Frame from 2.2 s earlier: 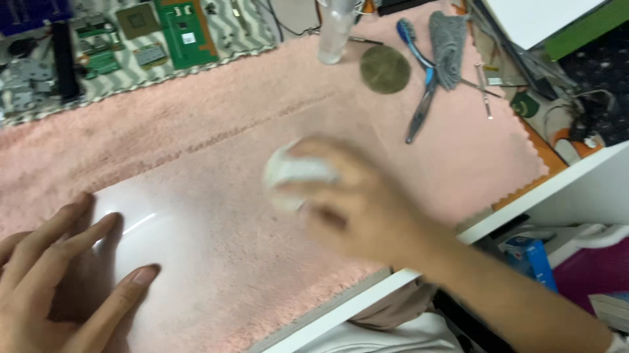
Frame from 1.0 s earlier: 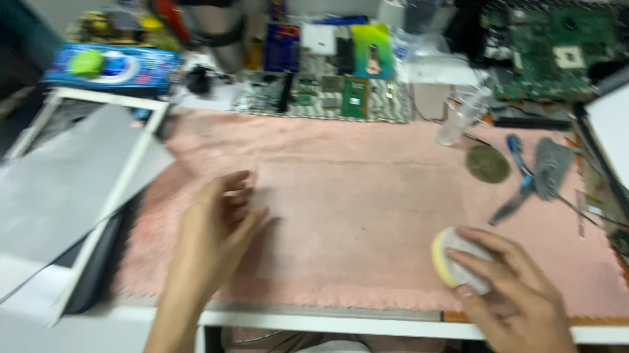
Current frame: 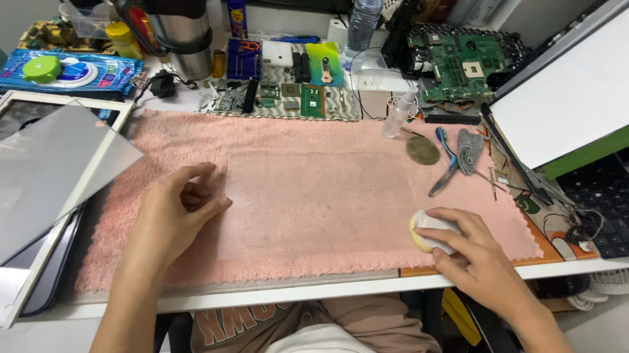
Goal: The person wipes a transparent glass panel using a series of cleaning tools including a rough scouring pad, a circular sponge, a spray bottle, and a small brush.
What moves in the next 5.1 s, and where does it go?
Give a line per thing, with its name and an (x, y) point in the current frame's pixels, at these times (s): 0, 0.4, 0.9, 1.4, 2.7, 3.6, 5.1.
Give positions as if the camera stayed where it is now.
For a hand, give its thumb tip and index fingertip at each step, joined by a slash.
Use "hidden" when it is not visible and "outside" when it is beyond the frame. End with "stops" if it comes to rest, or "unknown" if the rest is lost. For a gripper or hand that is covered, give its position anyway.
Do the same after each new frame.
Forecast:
round white and yellow sponge: (431, 231) (280, 215) (335, 210) (334, 206) (262, 199) (247, 181) (527, 139)
thin frosted translucent sheet: (318, 206) (318, 206) (318, 206) (318, 206) (318, 206) (318, 206) (331, 206)
left hand: (227, 203)/(215, 171) (235, 232)/(226, 158) (233, 256)/(227, 167) (236, 265)/(231, 169) (237, 268)/(227, 159) (246, 227)/(218, 152) (230, 203)/(230, 205)
right hand: (431, 252)/(413, 231) (284, 239)/(262, 217) (337, 235)/(312, 215) (332, 231)/(315, 201) (273, 221)/(246, 202) (256, 198)/(235, 180) (552, 152)/(537, 125)

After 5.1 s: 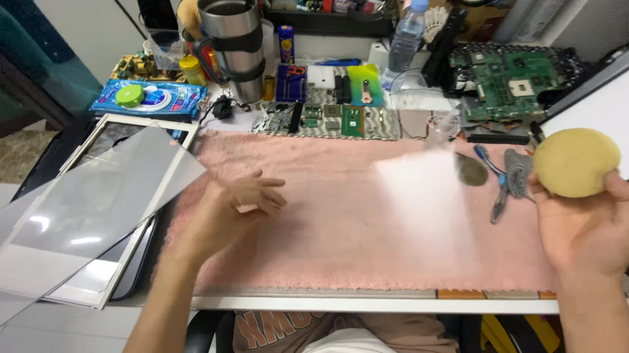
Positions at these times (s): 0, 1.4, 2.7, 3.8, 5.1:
round white and yellow sponge: (576, 163) (287, 225) (451, 239) (465, 209) (464, 218)
thin frosted translucent sheet: (369, 221) (356, 222) (356, 222) (356, 222) (424, 195)
left hand: (278, 213)/(277, 215) (271, 230)/(264, 240) (269, 230)/(253, 247) (258, 244)/(280, 227) (316, 189)/(325, 181)
right hand: (603, 177)/(589, 149) (290, 239)/(276, 218) (448, 256)/(430, 232) (465, 230)/(463, 199) (581, 216)/(566, 167)

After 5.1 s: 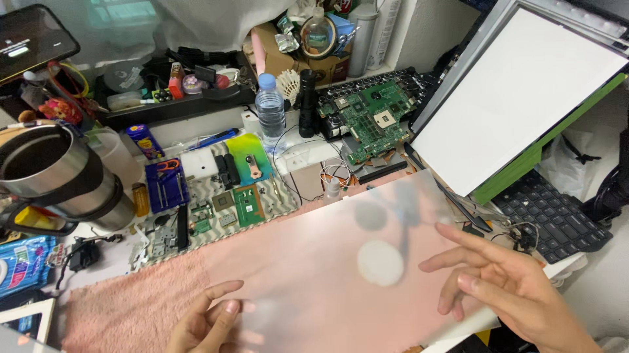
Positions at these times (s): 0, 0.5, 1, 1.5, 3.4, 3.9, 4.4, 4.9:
thin frosted translucent sheet: (339, 275) (341, 273) (332, 280) (359, 275) (506, 115) (495, 119) (447, 152) (447, 152)
left hand: (233, 305)/(241, 286) (233, 304)/(239, 287) (232, 306)/(237, 289) (242, 291)/(252, 271) unknown
right hand: (464, 281)/(438, 226) (488, 235)/(403, 228) (487, 225)/(413, 216) (454, 240)/(439, 214) (574, 48)/(558, 37) (570, 50)/(576, 21) (414, 185)/(406, 169) (207, 332)/(198, 331)

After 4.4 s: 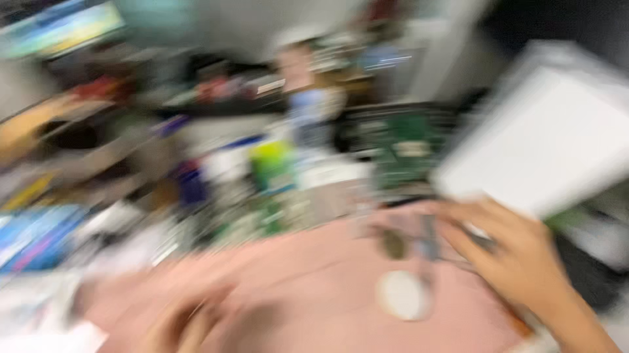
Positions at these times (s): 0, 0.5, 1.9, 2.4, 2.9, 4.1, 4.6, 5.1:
thick transparent glass panel: outside outside (247, 333) outside outside (280, 308) (271, 330) (271, 330)
left hand: (202, 314)/(218, 301) outside outside unknown
right hand: (441, 231)/(435, 214) (210, 343)/(200, 340) (360, 326)/(356, 316) (380, 352)/(383, 345) (377, 338)/(377, 329) (355, 295)/(349, 281) (375, 305)/(372, 293) (397, 316)/(396, 276)

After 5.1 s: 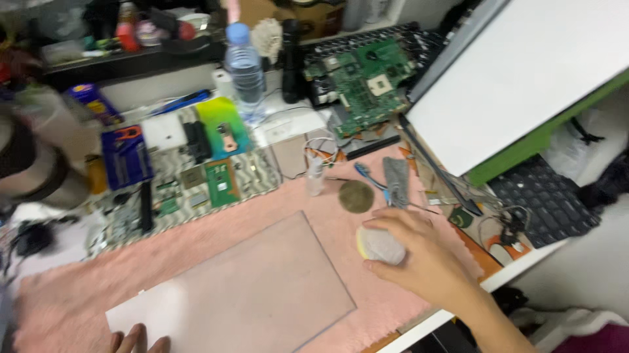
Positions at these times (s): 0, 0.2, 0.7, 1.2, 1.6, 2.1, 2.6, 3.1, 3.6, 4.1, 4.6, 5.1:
round white and yellow sponge: (381, 244) (431, 240) stops
small clear spray bottle: (314, 176) (314, 176) (314, 176) (314, 176) (314, 173) (267, 237) (198, 278) outside (290, 288) (311, 235) (347, 255) (365, 283)
grey scouring pad: (396, 180) (396, 180) (396, 180) (382, 168) (388, 170) stops
left hand: (179, 351)/(175, 326) (185, 344)/(189, 316) (185, 343)/(195, 322) (169, 344)/(187, 323) outside/(185, 325) outside/(107, 338) outside outside outside outside outside outside
right hand: (371, 267)/(368, 226) (410, 260)/(413, 223) (387, 214)/(406, 181) (405, 191)/(392, 173) (300, 189)/(313, 144) (259, 245)/(246, 222) (190, 285)/(173, 281) outside (282, 298)/(263, 282) (309, 245)/(293, 233) (344, 266)/(331, 252) (358, 292)/(345, 281)

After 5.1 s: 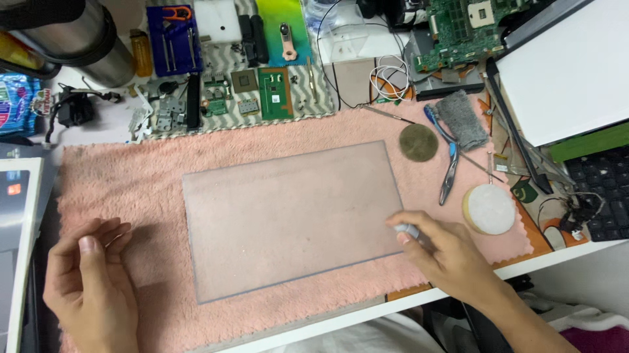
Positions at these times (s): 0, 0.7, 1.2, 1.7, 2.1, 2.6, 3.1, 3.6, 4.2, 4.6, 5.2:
small clear spray bottle: (410, 232) (426, 194) (388, 68) (388, 130) (377, 193) (380, 206) (381, 208) (392, 145) (397, 154) (396, 85) (363, 70)
left hand: (86, 240)/(94, 228) (118, 236)/(123, 226) (190, 237)/(187, 220) (223, 236)/(219, 214) (379, 258)/(342, 203) (385, 272)/(351, 229) (384, 276)/(351, 233) (269, 232)/(256, 206) (180, 230)/(179, 215) (212, 243)/(206, 220) (176, 227)/(186, 218)
right hand: (402, 239)/(389, 225) (425, 202)/(420, 168) (396, 62)/(397, 43) (414, 107)/(392, 83) (404, 166)/(389, 152) (405, 177)/(395, 166) (405, 181)/(393, 167) (422, 138)/(411, 132) (426, 145)/(422, 127) (406, 82)/(415, 59) (445, 103)/(433, 98)

